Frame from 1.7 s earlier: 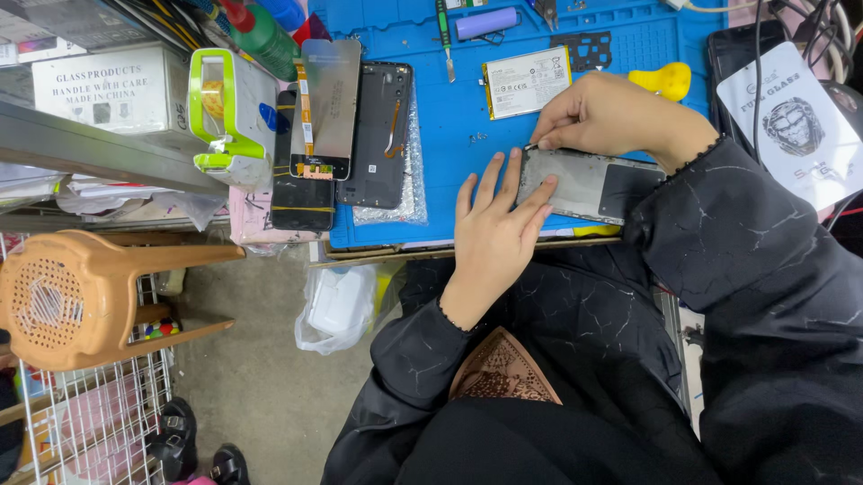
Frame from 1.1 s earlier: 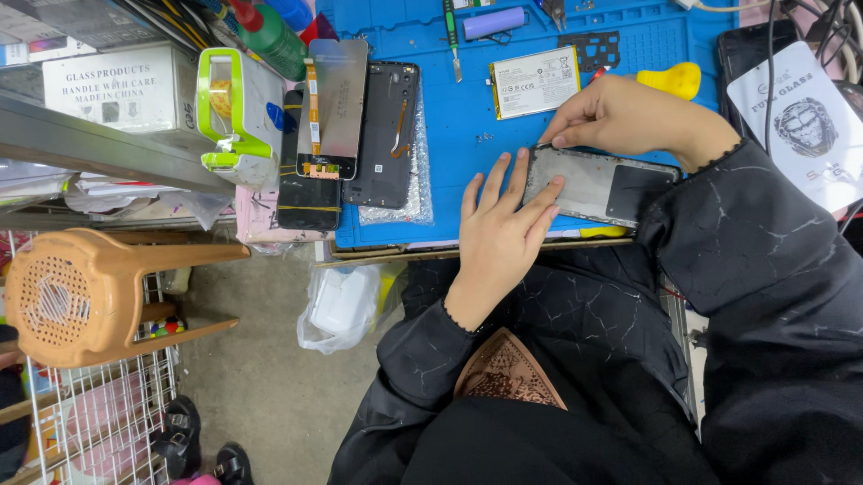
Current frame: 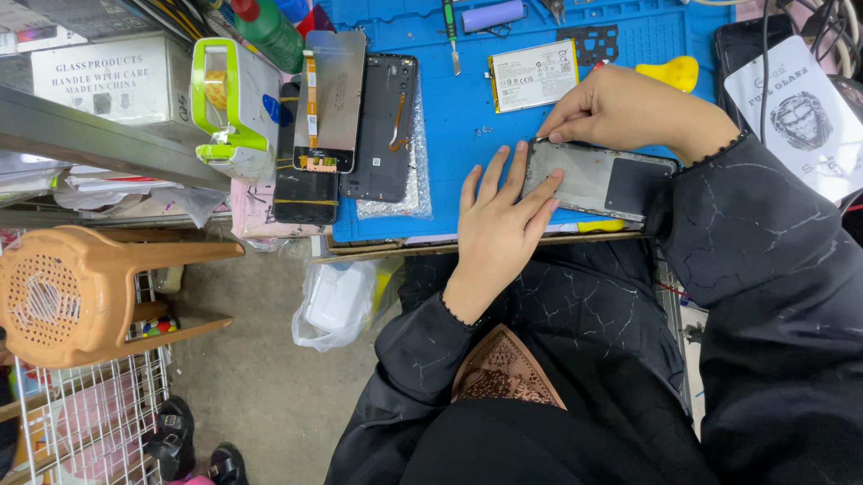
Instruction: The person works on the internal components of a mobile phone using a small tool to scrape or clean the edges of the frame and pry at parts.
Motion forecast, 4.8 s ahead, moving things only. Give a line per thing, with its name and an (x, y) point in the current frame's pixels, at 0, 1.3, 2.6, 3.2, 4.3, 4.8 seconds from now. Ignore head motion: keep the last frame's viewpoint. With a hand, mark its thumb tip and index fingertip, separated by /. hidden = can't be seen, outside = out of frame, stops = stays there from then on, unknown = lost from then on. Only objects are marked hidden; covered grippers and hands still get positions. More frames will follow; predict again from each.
left hand: (554, 200)/(558, 170) (557, 204)/(560, 174) (510, 201)/(495, 210) (572, 233)/(584, 174) stops
right hand: (557, 141)/(547, 136) (562, 162)/(547, 150) (627, 240)/(616, 222) (645, 166)/(636, 152) (641, 157)/(631, 151) (638, 162)/(629, 155)

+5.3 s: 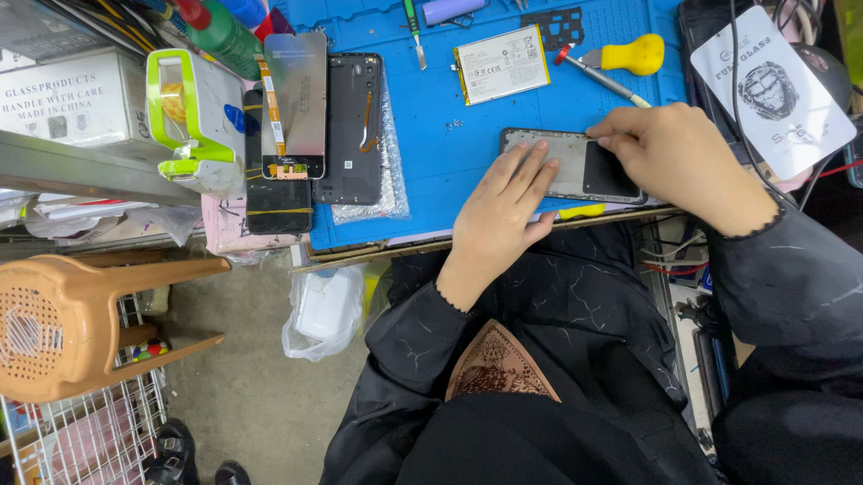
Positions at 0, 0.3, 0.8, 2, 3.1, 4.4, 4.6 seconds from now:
right hand: (606, 139)/(597, 133) (552, 132)/(541, 125) (552, 134)/(539, 127) (523, 130)/(517, 128) (512, 130)/(513, 127) (517, 130)/(501, 119) (523, 129)/(507, 126)

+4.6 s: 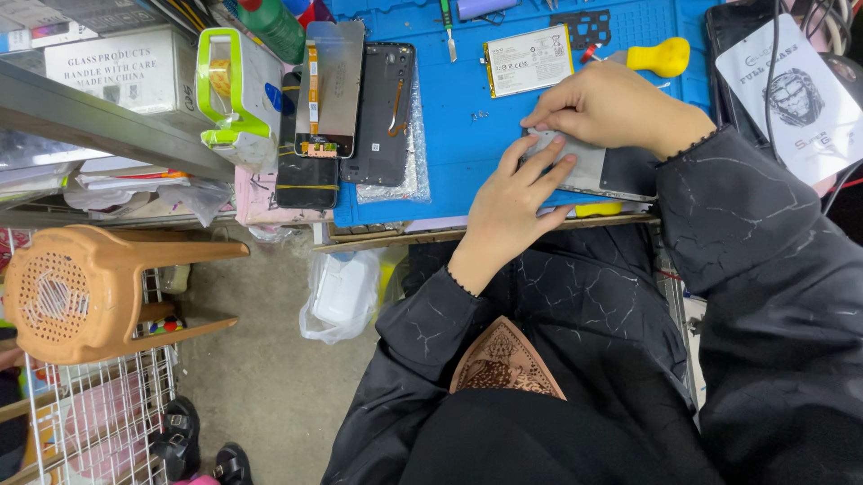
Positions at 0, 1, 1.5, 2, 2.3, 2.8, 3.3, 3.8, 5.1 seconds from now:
thin metal scraping tool: hidden hidden hidden hidden hidden (723, 132) (736, 134) (700, 133) (716, 136)
left hand: (566, 212)/(573, 159) (588, 218)/(594, 162) (579, 206)/(586, 160) (578, 207)/(586, 160) (579, 203)/(584, 157) stops
right hand: (548, 125)/(531, 121) (639, 143)/(624, 131) (597, 142)/(585, 130) (608, 137)/(599, 127) (591, 135)/(578, 126) (612, 137)/(593, 126) (621, 137)/(604, 128) (588, 137)/(579, 131) (606, 143)/(585, 128)

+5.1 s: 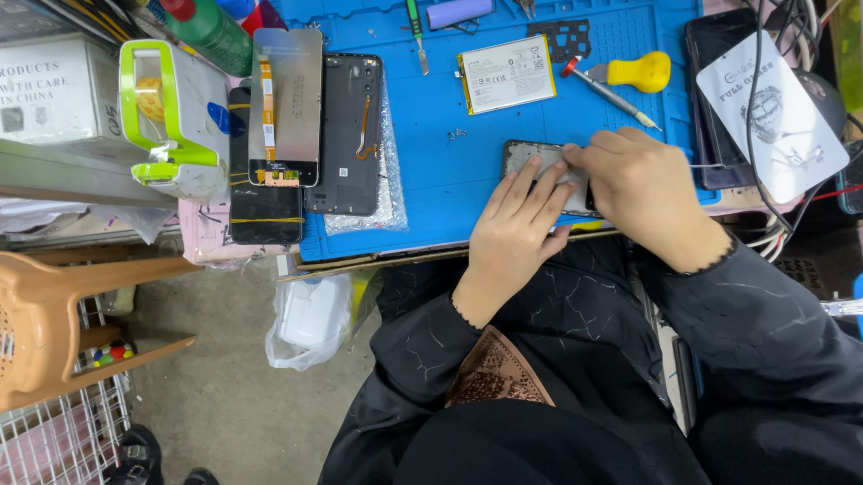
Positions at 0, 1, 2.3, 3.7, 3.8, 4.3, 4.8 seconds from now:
thin metal scraping tool: (703, 166) (676, 143) (734, 154) (703, 161) (706, 165) (669, 146) (565, 143)
right hand: (590, 168)/(569, 152) (562, 153)/(548, 144) (622, 159)/(599, 150) (594, 164)/(567, 148) (597, 165)/(568, 148) (561, 163)/(539, 143) (588, 156)/(579, 143)

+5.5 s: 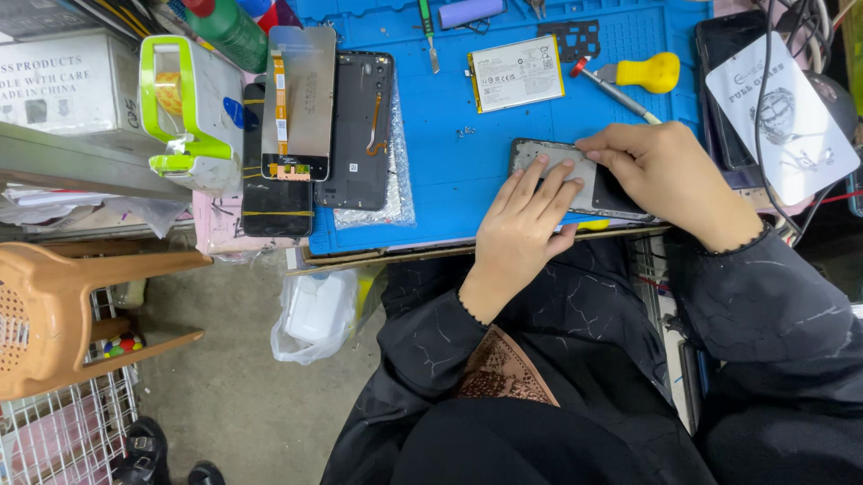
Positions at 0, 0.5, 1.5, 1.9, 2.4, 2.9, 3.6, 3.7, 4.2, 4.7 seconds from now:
right hand: (594, 152)/(583, 142) (571, 152)/(557, 141) (586, 149)/(575, 138) (581, 150)/(570, 140) (561, 153)/(546, 141) (561, 157)/(548, 145) (566, 149)/(544, 142) (546, 150)/(539, 141) stops

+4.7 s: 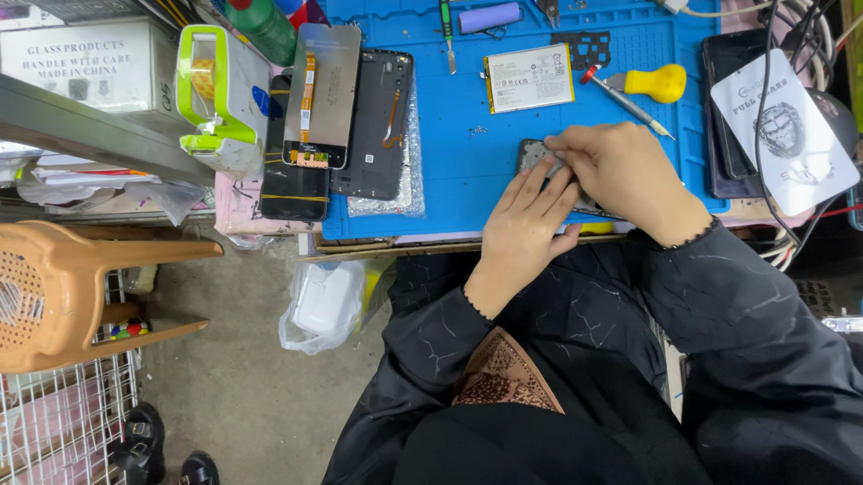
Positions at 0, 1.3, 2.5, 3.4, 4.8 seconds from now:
left hand: (573, 228)/(577, 181) (573, 229)/(577, 182) (577, 228)/(580, 181) (540, 210)/(482, 134) (551, 226)/(546, 169)
right hand: (565, 153)/(553, 141) (561, 149)/(550, 140) (567, 152)/(558, 143) (599, 165)/(600, 151) (570, 154)/(566, 146)

